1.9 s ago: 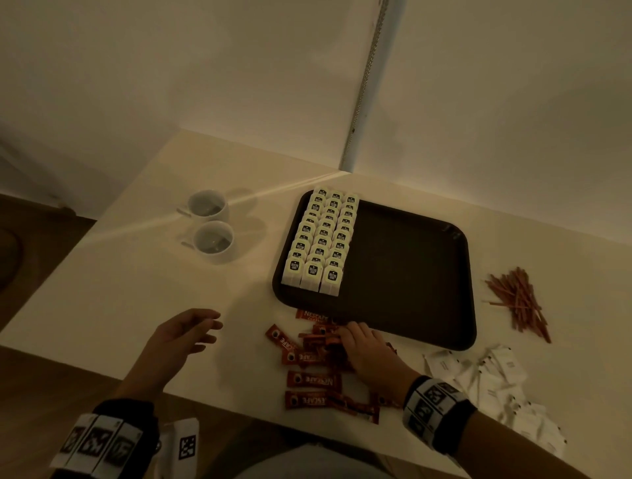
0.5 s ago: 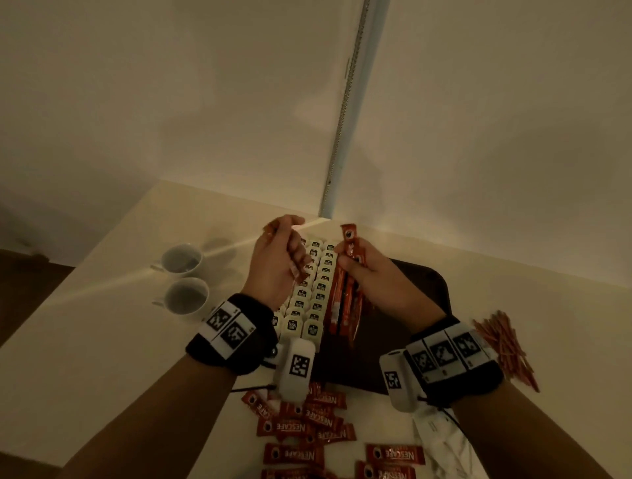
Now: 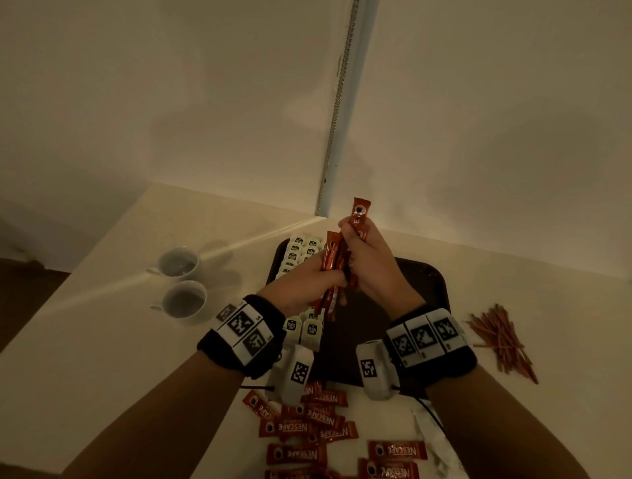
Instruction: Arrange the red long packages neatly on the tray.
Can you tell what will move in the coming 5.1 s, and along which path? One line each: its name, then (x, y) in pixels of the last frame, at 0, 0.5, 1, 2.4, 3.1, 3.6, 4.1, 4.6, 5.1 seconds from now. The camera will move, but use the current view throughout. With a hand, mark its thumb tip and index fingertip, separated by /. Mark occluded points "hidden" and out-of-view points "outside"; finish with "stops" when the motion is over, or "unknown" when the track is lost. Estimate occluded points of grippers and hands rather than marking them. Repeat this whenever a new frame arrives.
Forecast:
bunch of red Nescafe sachets: (339, 262) (331, 258) (333, 264) (307, 222) (295, 229) (273, 246) (268, 248) (288, 238) (280, 210)
red Nescafe sachet: hidden hidden hidden (342, 236) (336, 236) (360, 256) (354, 260) hidden hidden
red Nescafe sachet: hidden hidden hidden hidden hidden hidden hidden (306, 245) (321, 227)
left hand: (349, 280)/(355, 269) (348, 237)/(358, 244) (354, 256)/(361, 256) (334, 236)/(330, 231) (324, 234)/(323, 232) (287, 238)/(291, 236) (282, 245)/(283, 241) (310, 242)/(310, 238) (304, 218)/(300, 217)
right hand: (343, 222)/(337, 222) (349, 215)/(331, 225) (324, 254)/(329, 216) (364, 237)/(362, 228) (359, 240)/(351, 233) (377, 263)/(378, 260) (372, 262)/(377, 261) (318, 219)/(315, 219) (320, 233)/(318, 223)

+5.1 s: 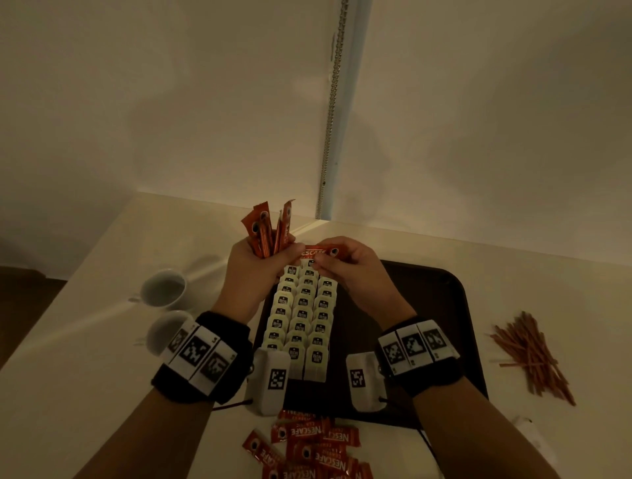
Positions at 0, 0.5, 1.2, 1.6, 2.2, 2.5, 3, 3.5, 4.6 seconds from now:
bunch of red Nescafe sachets: (268, 235) (271, 238) (250, 264) (262, 267) (266, 270) (272, 269) (284, 252) (272, 246) (262, 264)
red Nescafe sachet: (318, 251) (320, 251) (368, 258) (359, 270) (358, 274) (359, 275) hidden hidden hidden
red Nescafe sachet: hidden hidden hidden hidden hidden hidden (313, 262) (319, 261) (362, 272)
left hand: (297, 244)/(293, 240) (299, 245)/(298, 248) (275, 254)/(272, 264) (277, 262)/(283, 266) (284, 268)/(289, 270) (290, 270)/(294, 268) (309, 263)/(303, 262) (304, 259)/(301, 256) (276, 261)/(288, 260)
right hand: (318, 257)/(315, 245) (326, 253)/(323, 245) (388, 263)/(383, 256) (374, 274)/(375, 270) (376, 274)/(382, 270) (379, 275)/(388, 270) (321, 252)/(320, 246) (311, 266)/(308, 256) (387, 271)/(384, 266)

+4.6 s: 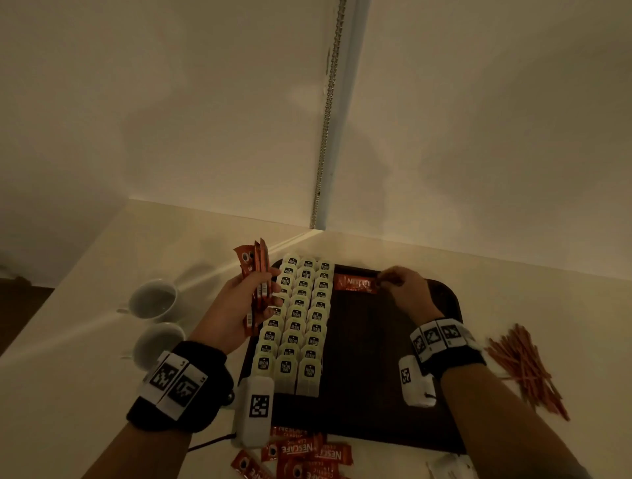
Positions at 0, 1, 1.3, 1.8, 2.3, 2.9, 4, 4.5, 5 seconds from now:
bunch of red Nescafe sachets: (256, 277) (259, 281) (264, 276) (259, 267) (263, 265) (246, 264) (267, 280) (276, 279) (253, 262)
red Nescafe sachet: hidden hidden (292, 276) (309, 281) (307, 278) (328, 261) (354, 290) (352, 295) (352, 298)
left hand: (270, 273)/(282, 273) (271, 282)/(279, 276) (284, 282)/(288, 278) (293, 278)/(286, 276) (299, 279)/(294, 274) (274, 263)/(274, 272) (278, 285)/(285, 285) (286, 291)/(289, 288) (276, 269)/(280, 274)
right hand: (383, 283)/(379, 278) (374, 290)/(379, 285) (372, 272)/(377, 269) (328, 279)/(320, 264) (308, 281)/(302, 269) (354, 268)/(348, 261) (372, 293)/(375, 286) (373, 289)/(380, 284) (322, 276)/(319, 269)

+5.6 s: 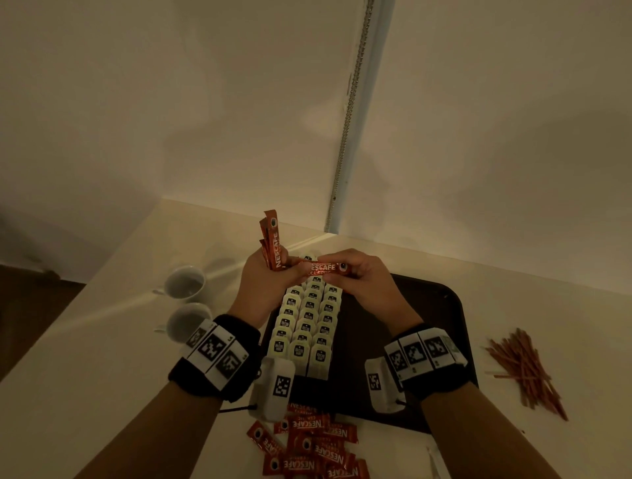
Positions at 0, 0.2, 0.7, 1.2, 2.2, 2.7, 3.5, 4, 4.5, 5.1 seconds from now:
bunch of red Nescafe sachets: (272, 245) (274, 244) (271, 246) (276, 256) (284, 271) (289, 269) (282, 256) (279, 259) (277, 275) (286, 281)
red Nescafe sachet: (324, 268) (325, 271) (319, 270) (370, 271) (363, 293) stops
red Nescafe sachet: hidden hidden hidden hidden hidden (314, 270) (317, 264) (337, 269) (363, 302) (361, 299)
left hand: (307, 267)/(288, 265) (309, 264)/(289, 261) (309, 267)/(287, 265) (295, 267)/(286, 271) (291, 272)/(299, 275) (306, 278)/(306, 276) (312, 264)/(308, 264) (293, 265)/(301, 273) (279, 277)/(282, 280) (289, 278)/(295, 280)
right hand: (324, 278)/(319, 257) (322, 281)/(320, 260) (332, 274)/(327, 264) (391, 278)/(390, 273) (379, 298)/(382, 293) (381, 289)/(390, 287) (319, 271)/(318, 263) (358, 273)/(351, 266) (383, 306)/(380, 300) (382, 301)/(383, 293)

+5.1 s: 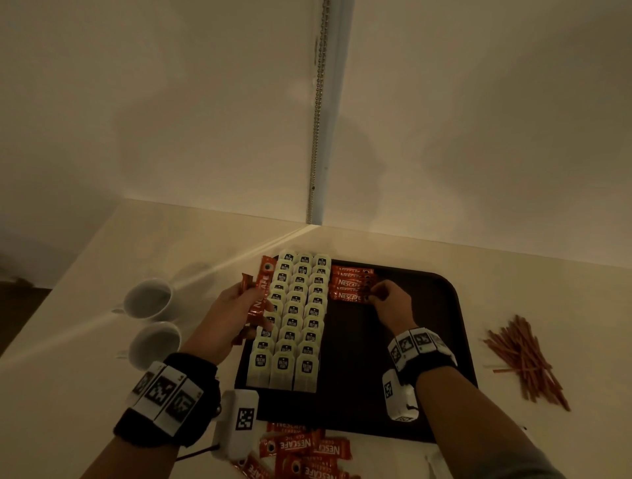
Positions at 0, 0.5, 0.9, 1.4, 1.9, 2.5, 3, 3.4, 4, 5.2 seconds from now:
bunch of red Nescafe sachets: (259, 292) (257, 282) (261, 274) (237, 267) hidden hidden hidden hidden hidden hidden
red Nescafe sachet: hidden (296, 286) (301, 280) (285, 276) (352, 302) (349, 303) (349, 300) (352, 305) stops
red Nescafe sachet: hidden hidden hidden hidden (233, 290) (232, 286) (240, 289) (266, 292) (278, 288) (355, 313)
left hand: (262, 288)/(269, 290) (283, 290)/(282, 290) (292, 288)/(289, 275) (274, 273)/(269, 267) (228, 287)/(246, 297) (218, 292)/(244, 287) (231, 297)/(243, 280) (260, 302)/(259, 291) (280, 292)/(281, 284) (173, 415)/(185, 405)
right hand: (372, 297)/(372, 289) (364, 272)/(366, 267) (298, 285)/(295, 274) (315, 277)/(303, 267) (378, 293)/(372, 288) (369, 302)/(369, 295) (369, 301)/(371, 293) (362, 282)/(364, 279) (290, 298)/(286, 288) (375, 316)/(373, 310)

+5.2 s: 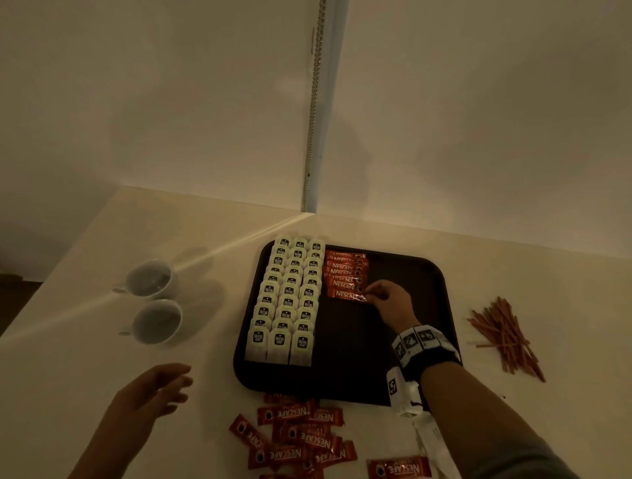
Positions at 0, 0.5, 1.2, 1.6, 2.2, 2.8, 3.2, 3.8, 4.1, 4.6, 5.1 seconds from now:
bunch of red Nescafe sachets: (299, 431) (299, 431) (299, 431) (285, 444) (293, 424) (296, 414) (294, 409) (287, 328) (295, 303) (300, 287) (299, 288)
red Nescafe sachet: hidden hidden outside outside (259, 478) outside stops
left hand: (176, 384)/(188, 375) (138, 415)/(152, 407) (128, 441)/(145, 432) (121, 477)/(138, 470) outside/(129, 476) outside/(133, 474) (127, 462)/(142, 453) (259, 306)/(285, 295) (283, 268)/(309, 265) (305, 259)/(317, 269) (308, 266)/(313, 277)
right hand: (367, 297)/(364, 291) (364, 287)/(362, 280) (322, 353)/(322, 337) outside/(273, 429) (278, 465)/(267, 426) (277, 451)/(271, 415) (275, 444)/(261, 410) (263, 308)/(261, 289) (279, 274)/(279, 254) (297, 244)/(288, 230) (280, 266)/(290, 230)

